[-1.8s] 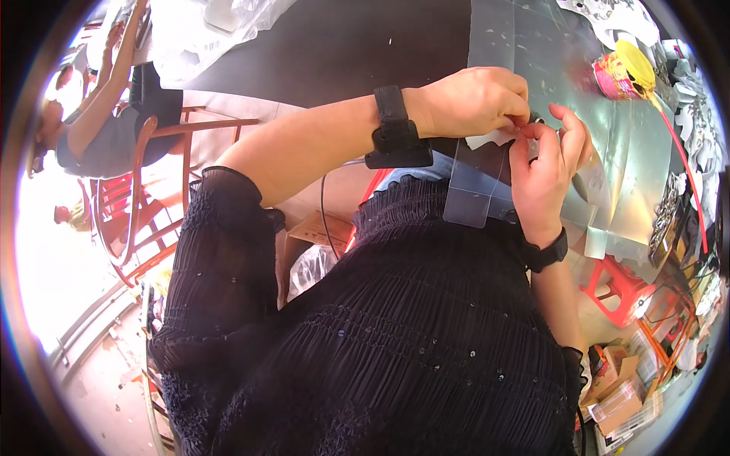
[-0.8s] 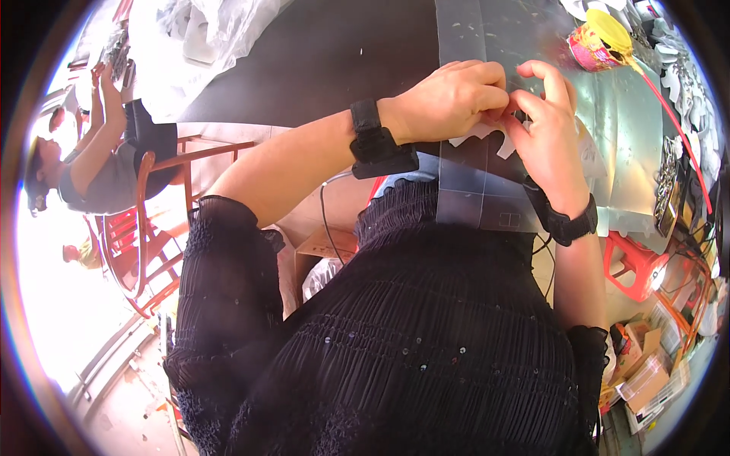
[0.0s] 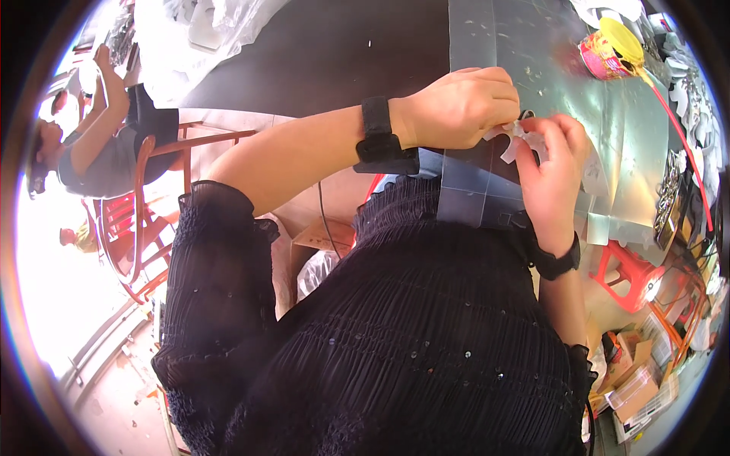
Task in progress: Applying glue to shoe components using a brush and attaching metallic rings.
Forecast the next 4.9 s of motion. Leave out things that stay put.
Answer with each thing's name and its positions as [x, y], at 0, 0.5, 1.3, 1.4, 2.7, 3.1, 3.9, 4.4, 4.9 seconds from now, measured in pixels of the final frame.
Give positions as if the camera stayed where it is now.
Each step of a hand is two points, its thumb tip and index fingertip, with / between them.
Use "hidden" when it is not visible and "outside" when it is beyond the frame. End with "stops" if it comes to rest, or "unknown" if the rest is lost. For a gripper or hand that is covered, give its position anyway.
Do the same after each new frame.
white shoe piece with metal rings: [522, 138] [526, 140] [530, 136] [530, 135] [514, 131] [533, 119] [535, 140] [522, 122] [525, 121]
left hand: [498, 126]/[507, 121] [494, 128]/[502, 123] [496, 132]/[497, 124] [495, 132]/[497, 124] [509, 111]/[503, 104] [532, 83]/[531, 62] [539, 92]/[540, 81] [521, 85]/[528, 77] [530, 87]/[529, 80]
right hand: [521, 138]/[525, 132] [517, 132]/[523, 124] [516, 125]/[523, 127] [516, 125]/[523, 127] [512, 122]/[514, 109] [534, 101]/[536, 97] [537, 100]/[529, 100] [533, 95]/[531, 97] [537, 103]/[537, 94]

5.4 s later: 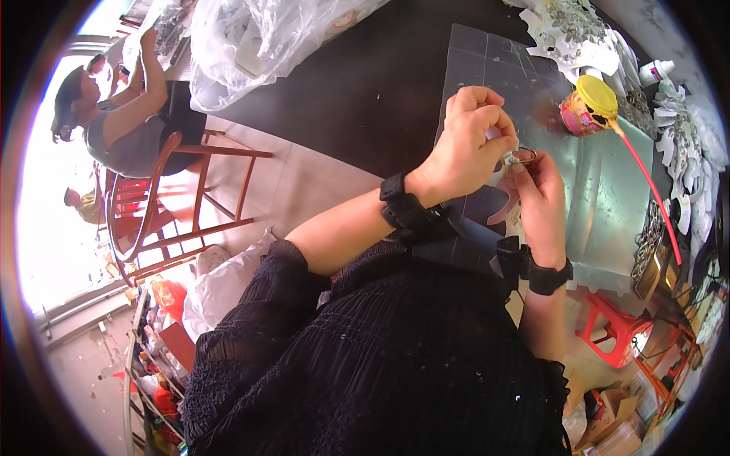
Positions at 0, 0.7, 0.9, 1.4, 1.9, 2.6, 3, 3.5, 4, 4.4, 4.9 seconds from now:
white shoe piece with metal rings: [506, 182] [505, 181] [506, 178] [502, 181] [501, 177] [501, 177] [503, 173] [504, 168] [506, 168] [506, 167] [499, 171]
left hand: [504, 135]/[501, 131] [501, 138]/[495, 134] [505, 135]/[496, 130] [498, 144]/[496, 131] [497, 140]/[493, 125] [500, 139]/[502, 134] [492, 134]/[487, 98] [497, 135]/[493, 88] [495, 137]/[501, 91] [493, 128]/[498, 95] [498, 144]/[506, 140]
right hand: [516, 163]/[515, 157] [513, 162]/[512, 156] [515, 160]/[516, 156] [509, 161]/[516, 154] [512, 159]/[522, 138] [511, 156]/[521, 142] [509, 152]/[520, 140] [505, 152]/[515, 137] [506, 155]/[509, 144] [510, 158]/[509, 142] [508, 154]/[514, 136]

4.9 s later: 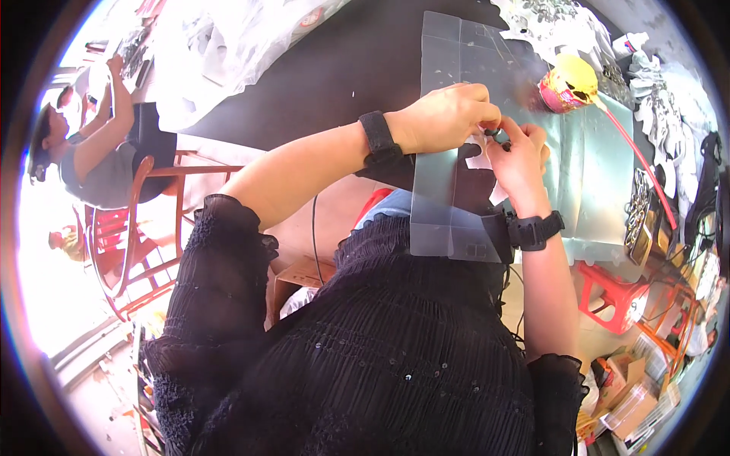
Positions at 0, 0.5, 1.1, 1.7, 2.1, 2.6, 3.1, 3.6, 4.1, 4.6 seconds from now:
left hand: [478, 131]/[486, 127] [477, 133]/[489, 133] [469, 129]/[476, 127] [464, 126]/[471, 125] [450, 125]/[471, 131] [446, 143]/[467, 137] [445, 146]/[467, 138] [444, 146]/[466, 137] [468, 143]/[483, 129] [476, 143]/[482, 137]

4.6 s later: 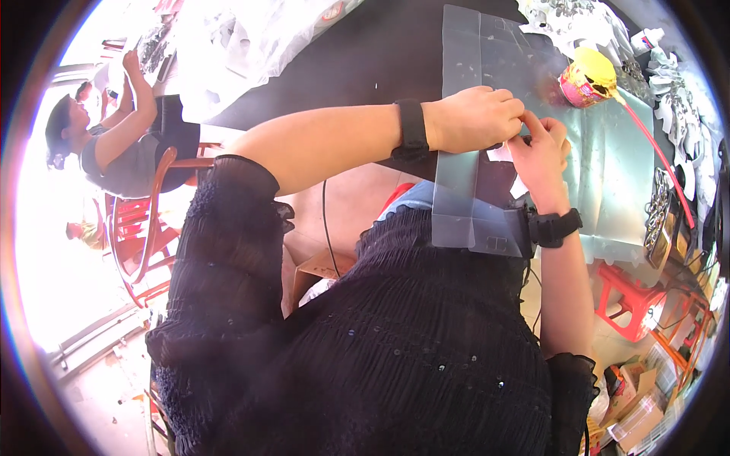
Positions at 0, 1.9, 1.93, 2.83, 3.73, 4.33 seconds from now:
left hand: [500, 135]/[505, 129] [488, 163]/[498, 137] [489, 163]/[497, 136] [489, 180]/[501, 143] [481, 183]/[499, 143] [483, 184]/[498, 146]

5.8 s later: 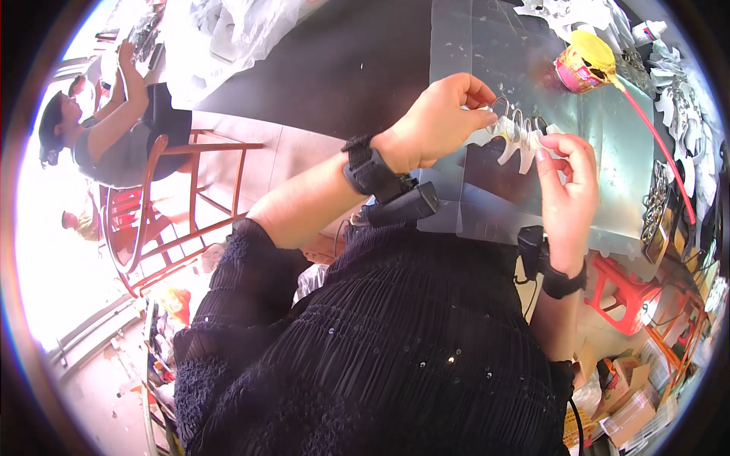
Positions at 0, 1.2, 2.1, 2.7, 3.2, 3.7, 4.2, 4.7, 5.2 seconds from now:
white shoe piece with metal rings: [519, 137] [503, 151] [503, 155] [503, 154] [510, 154] [496, 166] [493, 161] [492, 163] [494, 173]
left hand: [491, 120]/[483, 107] [482, 139]/[474, 125] [486, 150]/[478, 134] [484, 150]/[482, 137] [479, 151]/[478, 137] [484, 146]/[485, 130] [481, 146]/[480, 126] [477, 138]/[480, 123] [492, 154]/[491, 125]
right hand: [540, 151]/[546, 142] [503, 156]/[509, 146] [496, 158]/[503, 151] [500, 156]/[506, 152] [492, 155]/[500, 129] [497, 155]/[500, 121] [500, 155]/[503, 115] [502, 154]/[505, 114] [498, 157]/[499, 116]

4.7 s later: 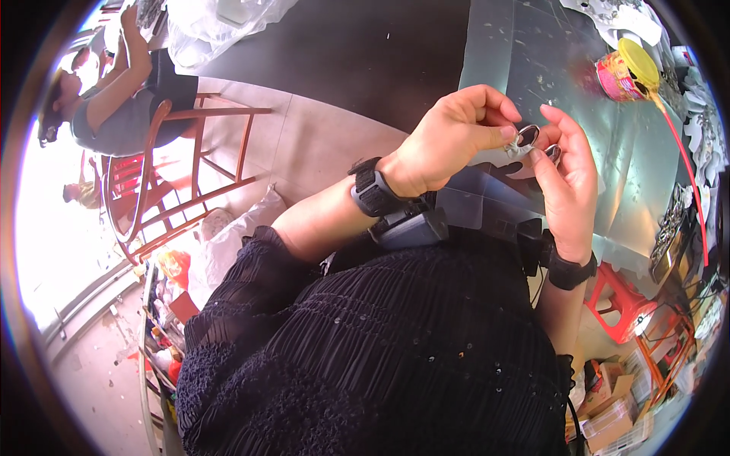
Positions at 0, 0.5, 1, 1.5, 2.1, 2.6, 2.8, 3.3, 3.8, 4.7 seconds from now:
white shoe piece with metal rings: [522, 160] [523, 170] [532, 165] [537, 158] [537, 121] [524, 134] [505, 129] [508, 134] [513, 146] [512, 141]
left hand: [511, 131]/[515, 115] [525, 150]/[525, 119] [518, 139]/[520, 117] [524, 130]/[523, 104] [554, 132]/[536, 90] [531, 103]/[527, 86] [522, 102]/[505, 78] [549, 132]/[563, 97] [541, 134]/[585, 78] unknown
right hand: [533, 151]/[542, 109] [530, 154]/[536, 110] [544, 154]/[546, 111] [547, 145]/[548, 108] [562, 133]/[567, 94] [563, 133]/[569, 92] [571, 126]/[589, 87] [561, 140]/[584, 112] [565, 156]/[587, 134] [547, 170]/[548, 151]

